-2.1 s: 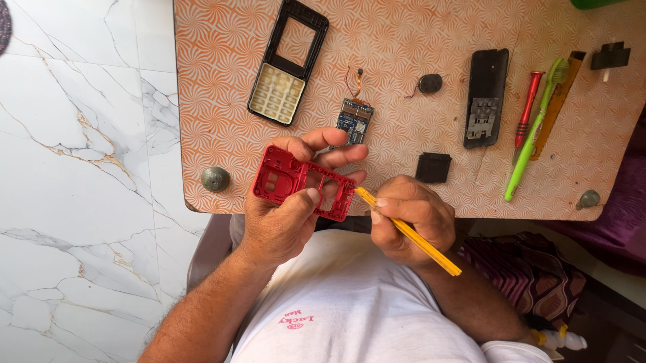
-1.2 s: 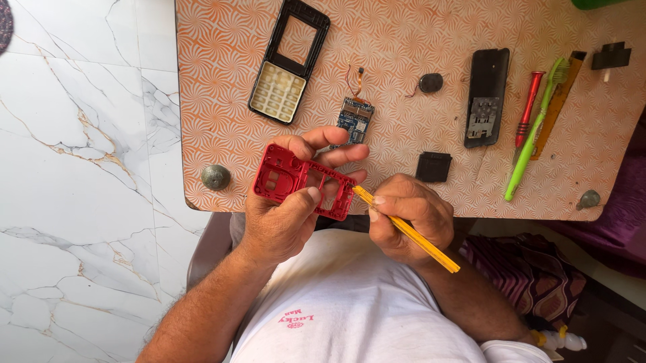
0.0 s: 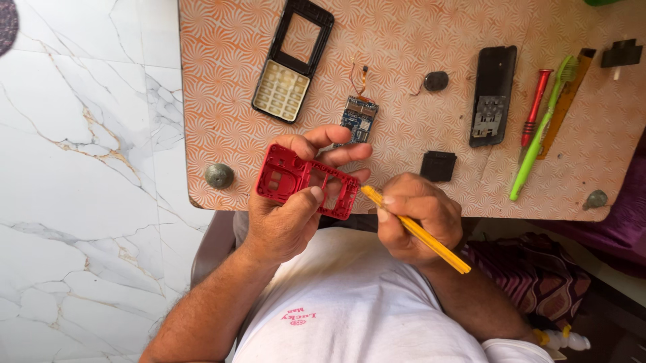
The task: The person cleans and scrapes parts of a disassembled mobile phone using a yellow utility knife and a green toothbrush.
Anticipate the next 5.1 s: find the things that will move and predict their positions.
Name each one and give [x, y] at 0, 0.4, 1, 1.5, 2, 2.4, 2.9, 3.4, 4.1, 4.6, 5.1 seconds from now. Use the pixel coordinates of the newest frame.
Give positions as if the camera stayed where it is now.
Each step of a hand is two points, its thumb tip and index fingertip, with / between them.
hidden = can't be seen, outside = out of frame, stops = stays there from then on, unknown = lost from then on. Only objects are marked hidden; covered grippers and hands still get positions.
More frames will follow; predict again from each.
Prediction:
red phone housing frame: [308, 182] [308, 181] [307, 182] [307, 183] [306, 183] [306, 184] [307, 185] [308, 184] [305, 183] [309, 200] [310, 208]
yellow utility knife: [415, 228] [415, 227] [409, 229] [410, 230] [410, 231] [410, 232] [411, 233] [414, 230] [422, 228] [441, 223] [434, 221]
left hand: [322, 187]/[311, 151] [323, 189]/[312, 153] [323, 189]/[311, 152] [324, 188]/[312, 153] [323, 190]/[311, 154] [323, 190]/[311, 156] [322, 192]/[311, 154] [323, 191]/[312, 154] [318, 185]/[309, 152] [235, 152]/[353, 146] [237, 159]/[358, 156]
right hand: [383, 201]/[392, 196] [379, 199]/[390, 193] [378, 205]/[388, 201] [379, 206]/[389, 203] [379, 207]/[388, 203] [378, 207]/[389, 203] [374, 204]/[386, 200] [380, 208]/[392, 202] [395, 210]/[409, 200] [420, 224]/[441, 205] [411, 221]/[429, 200]

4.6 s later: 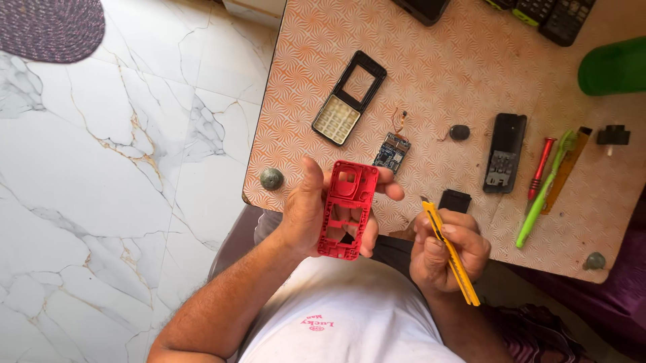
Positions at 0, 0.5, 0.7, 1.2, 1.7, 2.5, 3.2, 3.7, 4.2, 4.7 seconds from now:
red phone housing frame: [347, 210] [347, 214] [351, 218] [349, 219] [342, 219] [330, 204] stops
yellow utility knife: [450, 251] [444, 249] [440, 249] [431, 248] [420, 245] [541, 230] [434, 209] [421, 200] stops
small black square phone part: [454, 202] [454, 202] [454, 202] [454, 202] [454, 202] [454, 202] [454, 202] [454, 202] [458, 214] [465, 215]
left hand: [300, 160]/[386, 173] [302, 164]/[390, 181] [309, 176]/[390, 183] [311, 185]/[389, 185] [306, 180]/[383, 187] [330, 182]/[371, 170] [333, 187]/[375, 173] [335, 186]/[379, 174] stops
right hand: [435, 245]/[453, 232] [427, 242]/[444, 226] [423, 238]/[440, 225] [416, 236]/[431, 223] [405, 224]/[420, 223] [526, 205]/[544, 202] [441, 211]/[441, 187] [466, 226]/[489, 201] [456, 230]/[484, 209] [463, 234]/[496, 218]

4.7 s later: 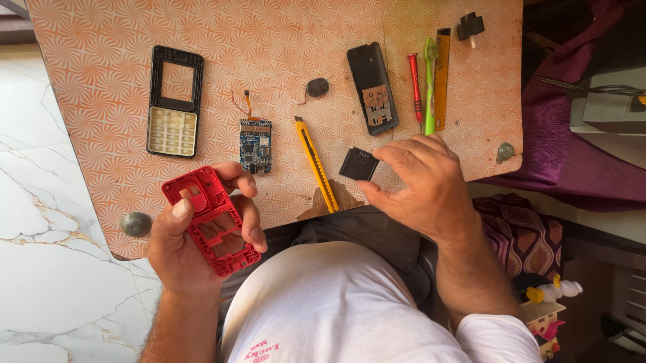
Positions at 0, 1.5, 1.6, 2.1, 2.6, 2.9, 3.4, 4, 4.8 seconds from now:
red phone housing frame: [212, 222] [224, 225] [232, 225] [201, 193] [201, 182] stops
small black square phone part: [358, 164] [396, 166] [403, 168] [419, 190] [308, 214] [295, 208] [272, 196] [269, 189] [242, 207]
green toothbrush: [430, 99] [430, 99] [430, 99] [430, 99] [430, 99] [430, 99] [430, 99] [431, 113] [303, 157]
left hand: [178, 206]/[233, 175] [201, 202]/[242, 195] [215, 204]/[234, 187] [190, 174]/[149, 151] [261, 197]/[291, 197] [267, 199]/[293, 199] [255, 197]/[264, 186] [241, 192]/[264, 164] [206, 215]/[234, 181]
right hand: [366, 184]/[381, 156] [430, 174]/[377, 176] [434, 176]/[380, 176] [450, 207]/[391, 196] [314, 230]/[325, 197] [299, 220]/[313, 194] [392, 153]/[400, 136] [431, 138]/[447, 107] [309, 173]/[317, 146]

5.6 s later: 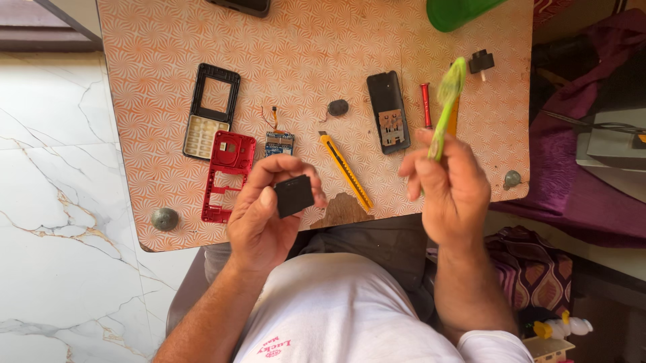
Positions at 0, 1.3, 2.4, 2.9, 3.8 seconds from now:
green toothbrush: [442, 126] [401, 105] [400, 93] [423, 117] [422, 82]
small perforated metal plate: [392, 127] [392, 127] [393, 130] [400, 137] [402, 106]
right hand: [423, 162]/[420, 140] [399, 133]/[403, 101] [399, 127]/[404, 119] [419, 139]/[421, 124] [415, 98]/[415, 89]

